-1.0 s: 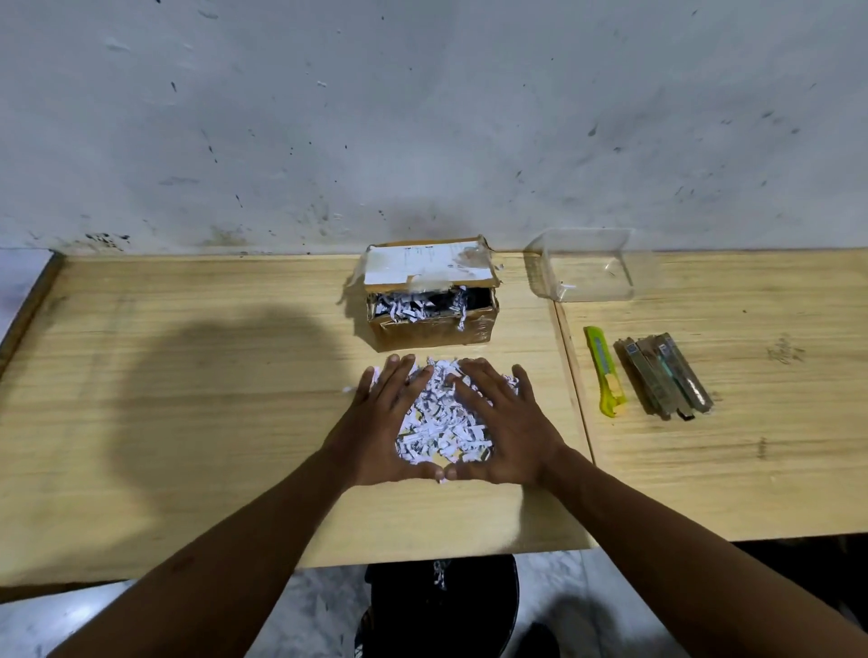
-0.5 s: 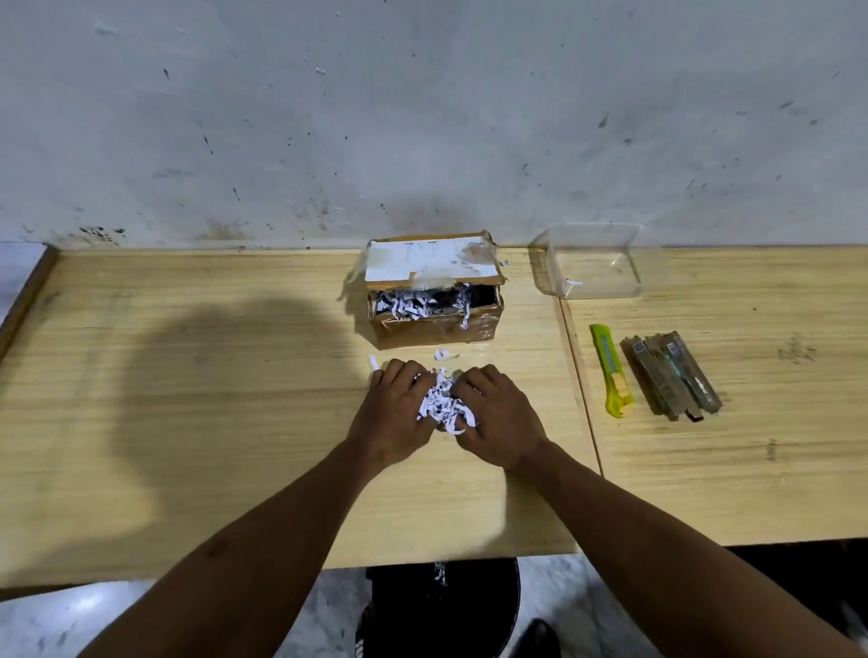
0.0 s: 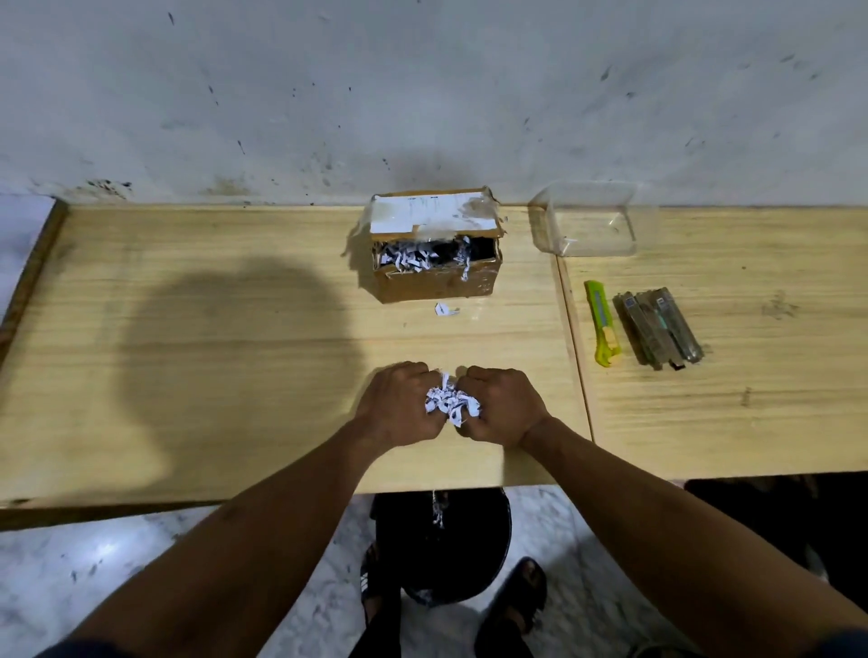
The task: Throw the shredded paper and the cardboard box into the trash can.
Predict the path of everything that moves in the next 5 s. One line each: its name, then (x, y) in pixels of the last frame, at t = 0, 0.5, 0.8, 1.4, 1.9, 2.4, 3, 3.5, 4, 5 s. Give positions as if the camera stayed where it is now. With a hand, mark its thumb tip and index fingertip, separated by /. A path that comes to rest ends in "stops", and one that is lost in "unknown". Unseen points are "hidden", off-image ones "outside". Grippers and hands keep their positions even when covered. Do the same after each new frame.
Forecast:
pile of shredded white paper: (450, 400) (460, 518) (454, 540) (452, 518) (448, 521) stops
brown cardboard box with white label: (435, 246) (435, 246) (435, 246) (435, 246) (435, 246) (435, 246) (435, 249) (439, 252) (447, 393) (454, 575)
left hand: (437, 406)/(430, 405) (453, 547)/(439, 546) (461, 550)/(444, 558) (448, 518)/(428, 513) (448, 519)/(439, 522) (449, 437)/(446, 469) (385, 205)/(380, 215) (400, 210)/(385, 214) (420, 337)/(396, 358) (434, 539)/(399, 533)
right hand: (458, 412)/(464, 403) (474, 546)/(476, 527) (465, 561)/(472, 547) (459, 536)/(474, 502) (453, 538)/(466, 517) (486, 475)/(484, 484) (463, 224)/(489, 202) (454, 218)/(493, 224) (450, 351)/(505, 381) (461, 544)/(511, 540)

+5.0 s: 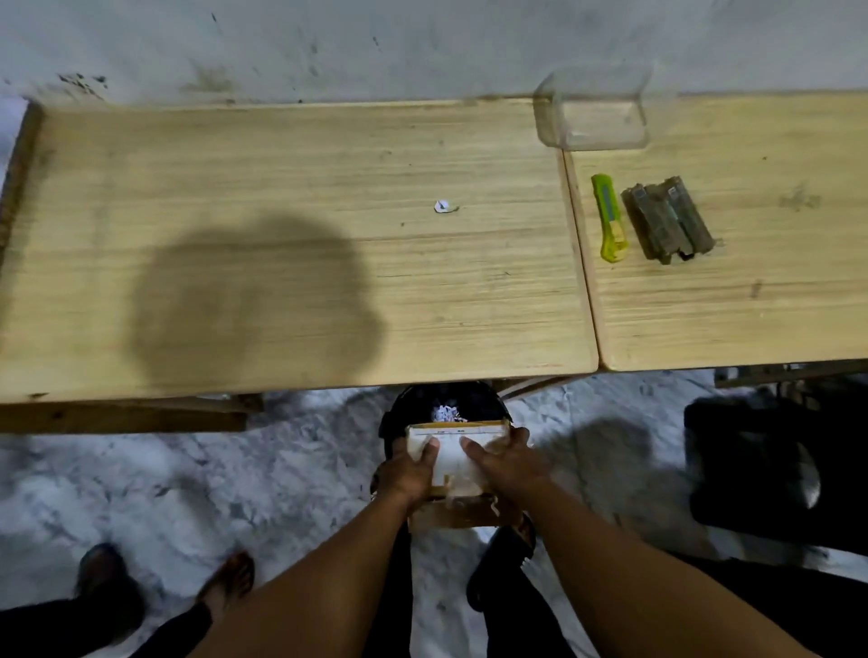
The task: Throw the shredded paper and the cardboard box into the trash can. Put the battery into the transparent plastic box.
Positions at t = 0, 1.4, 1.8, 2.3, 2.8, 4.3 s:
brown cardboard box with white label: (458, 472) (444, 430) stops
bunch of flat gray batteries: (669, 218) (669, 218) (669, 218) (669, 218) (669, 218) (654, 204)
left hand: (438, 432)/(405, 434) (405, 202)/(384, 182) (410, 216)/(386, 177) (408, 232)/(389, 193) (452, 324)/(435, 274) (484, 210)/(458, 172)
right hand: (464, 436)/(513, 438) (455, 220)/(460, 190) (441, 208)/(432, 204) (455, 223)/(448, 225) (440, 425)/(440, 421) (643, 213)/(667, 166)

